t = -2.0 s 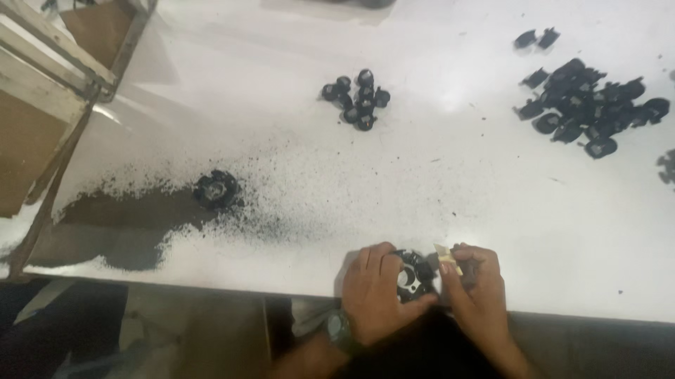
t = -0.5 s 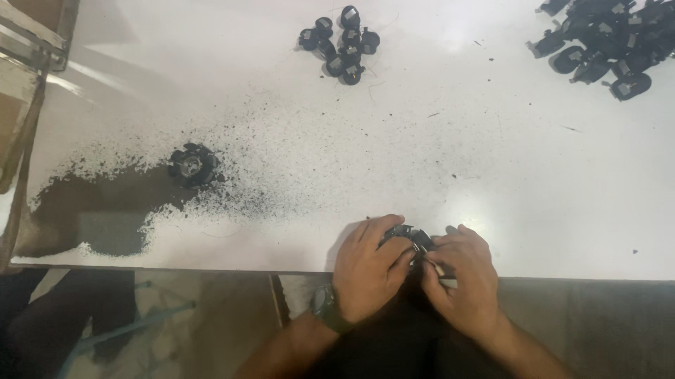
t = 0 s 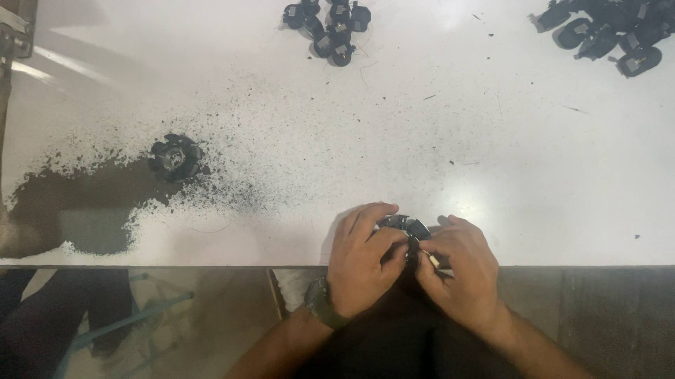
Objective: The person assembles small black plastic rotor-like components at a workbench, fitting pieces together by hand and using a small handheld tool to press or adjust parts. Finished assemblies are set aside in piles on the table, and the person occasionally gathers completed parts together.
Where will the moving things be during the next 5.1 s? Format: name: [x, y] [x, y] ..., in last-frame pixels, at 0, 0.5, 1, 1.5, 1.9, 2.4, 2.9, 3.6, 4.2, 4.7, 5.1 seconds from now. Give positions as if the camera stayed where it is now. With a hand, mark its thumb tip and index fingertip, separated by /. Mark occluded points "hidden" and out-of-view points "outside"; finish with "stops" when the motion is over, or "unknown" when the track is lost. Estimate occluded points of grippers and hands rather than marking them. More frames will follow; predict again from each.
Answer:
small blade with cream taped handle: [431, 259] [426, 252] [423, 256] [426, 246] [430, 243] [425, 242] [418, 254] [422, 254] [424, 266] [424, 259] [416, 257]
left hand: [402, 248]/[401, 238] [400, 237]/[396, 232] [393, 238]/[389, 234] [371, 232]/[361, 213] [399, 241]/[397, 226] [391, 249]/[396, 233] [389, 238]/[387, 232] [389, 252]/[388, 242] [391, 241]/[388, 235] [388, 247]/[388, 236] [388, 253]/[387, 243]
right hand: [423, 252]/[429, 242] [418, 246]/[423, 236] [415, 251]/[418, 243] [427, 250]/[433, 248] [421, 242]/[431, 236] [416, 242]/[420, 230] [409, 257]/[414, 244] [414, 248]/[419, 240] [416, 258]/[419, 254] [416, 254]/[418, 249] [411, 255]/[413, 253]

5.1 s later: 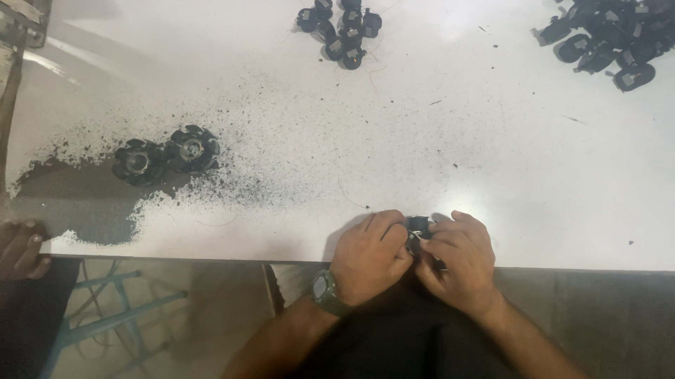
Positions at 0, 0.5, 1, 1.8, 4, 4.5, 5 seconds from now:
black rotor ring with metal hub: [418, 240] [422, 231] [534, 74] stops
black rotor ring with metal hub: [192, 148] [192, 148] [192, 148] [377, 213] stops
small blade with cream taped handle: [429, 247] [434, 220] [461, 202] [459, 206] [439, 199] stops
left hand: [401, 244]/[400, 234] [386, 238]/[386, 235] [222, 196]/[182, 175] [376, 242]/[360, 169] [21, 207]/[26, 195] [26, 201]/[33, 189] [50, 209]/[42, 188]
right hand: [423, 247]/[428, 243] [433, 228]/[438, 221] [460, 215]/[468, 204] [460, 212]/[464, 200] unknown

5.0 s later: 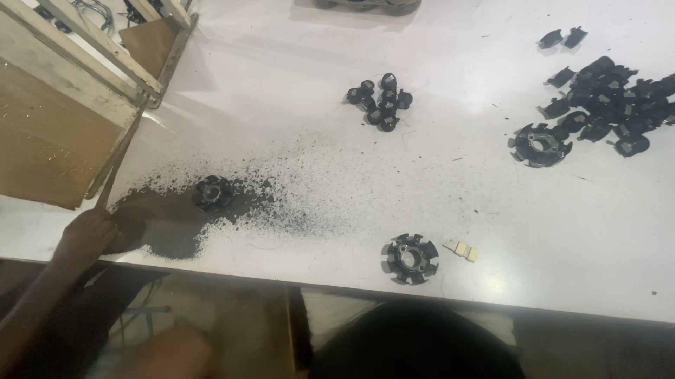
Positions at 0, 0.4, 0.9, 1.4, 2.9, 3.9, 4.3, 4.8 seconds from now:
small blade with cream taped handle: [462, 249] [461, 249] [468, 262] [444, 277] [439, 273] [442, 261] [436, 270] [434, 273]
left hand: [159, 219]/[159, 203] [421, 269]/[419, 253] [416, 261]/[413, 249] [414, 260]/[412, 252] [414, 258]/[411, 251] [411, 260]/[414, 246] [407, 253]/[406, 244] [406, 262]/[405, 253]

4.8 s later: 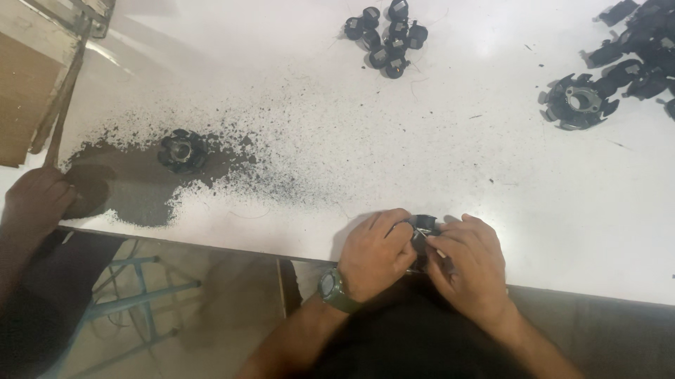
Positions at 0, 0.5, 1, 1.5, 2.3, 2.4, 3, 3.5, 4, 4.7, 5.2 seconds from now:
black rotor ring with metal hub: [421, 241] [420, 241] [512, 200] [537, 195] stops
black rotor ring with metal hub: [182, 151] [182, 151] [178, 148] [257, 170] [419, 229] [419, 230] [423, 235] [421, 234] [423, 233] [423, 234] [417, 236]
small blade with cream taped handle: [435, 246] [436, 242] [535, 201] [563, 192] [561, 215] [501, 234] [445, 246] [443, 246] [446, 249] [442, 246] [494, 208]
left hand: [407, 239]/[407, 230] [395, 232]/[396, 227] [194, 140]/[132, 127] [283, 192]/[245, 131] [427, 247]/[420, 215] [422, 244]/[418, 223] [419, 236]/[416, 227] [423, 236]/[419, 230] [417, 232]/[415, 227] [419, 233]/[416, 225] [405, 206]/[401, 193]
right hand: [431, 250]/[433, 238] [435, 250]/[436, 236] [530, 205]/[537, 203] [555, 200]/[561, 202] [555, 217]/[565, 214] [506, 232]/[512, 229] [440, 249]/[445, 235] [437, 246]/[440, 233] [438, 248]/[442, 236] [439, 247]/[438, 236] [486, 227]/[482, 213]

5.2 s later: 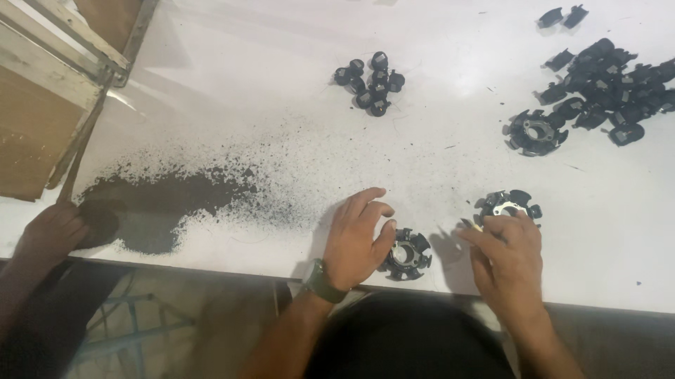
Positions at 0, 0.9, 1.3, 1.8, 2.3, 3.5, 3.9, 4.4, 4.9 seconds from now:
black rotor ring with metal hub: [508, 212] [508, 212] [508, 212] [508, 212] [508, 212] [508, 212] [508, 212] [511, 212] [543, 114]
black rotor ring with metal hub: [405, 254] [409, 256] [414, 260] [413, 259] [414, 259] [409, 257] [418, 252] [516, 204] [549, 108]
small blade with cream taped handle: [472, 226] [436, 235] [436, 259] [431, 262] [431, 262] [440, 229] [438, 216] stops
left hand: [393, 226]/[389, 215] [395, 250]/[398, 245] [405, 245]/[405, 236] [401, 249]/[401, 240] [402, 247]/[400, 239] [355, 234]/[354, 233] [333, 233]/[331, 226] stops
right hand: [466, 243]/[461, 230] [423, 261]/[429, 241] [430, 263]/[435, 248] [425, 265]/[429, 253] [424, 265]/[426, 252] [433, 241]/[442, 228] [410, 282]/[423, 261] [483, 232]/[512, 210] [517, 136]/[552, 112]

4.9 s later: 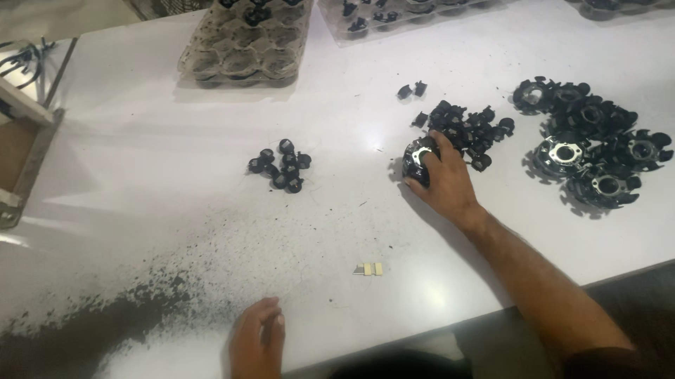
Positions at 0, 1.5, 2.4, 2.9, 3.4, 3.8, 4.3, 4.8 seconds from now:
small blade with cream taped handle: [369, 270] [369, 270] [365, 333] [393, 306] [411, 285] [383, 318] [393, 293] [389, 287]
small black plastic bobbin: hidden [293, 180] [293, 180] [306, 212] [320, 247] [332, 278] [355, 301] [355, 301]
small black plastic bobbin: hidden [290, 167] [290, 167] [296, 196] [323, 257] stops
small black plastic bobbin: hidden [279, 177] [279, 177] [286, 208] [309, 272] [311, 273] stops
left hand: [279, 318]/[276, 312] [224, 329]/[217, 321] [332, 225]/[314, 195] [340, 233]/[312, 198] [368, 302]/[335, 259] [329, 300]/[346, 271] [369, 313]/[355, 291] [346, 322]/[355, 293]

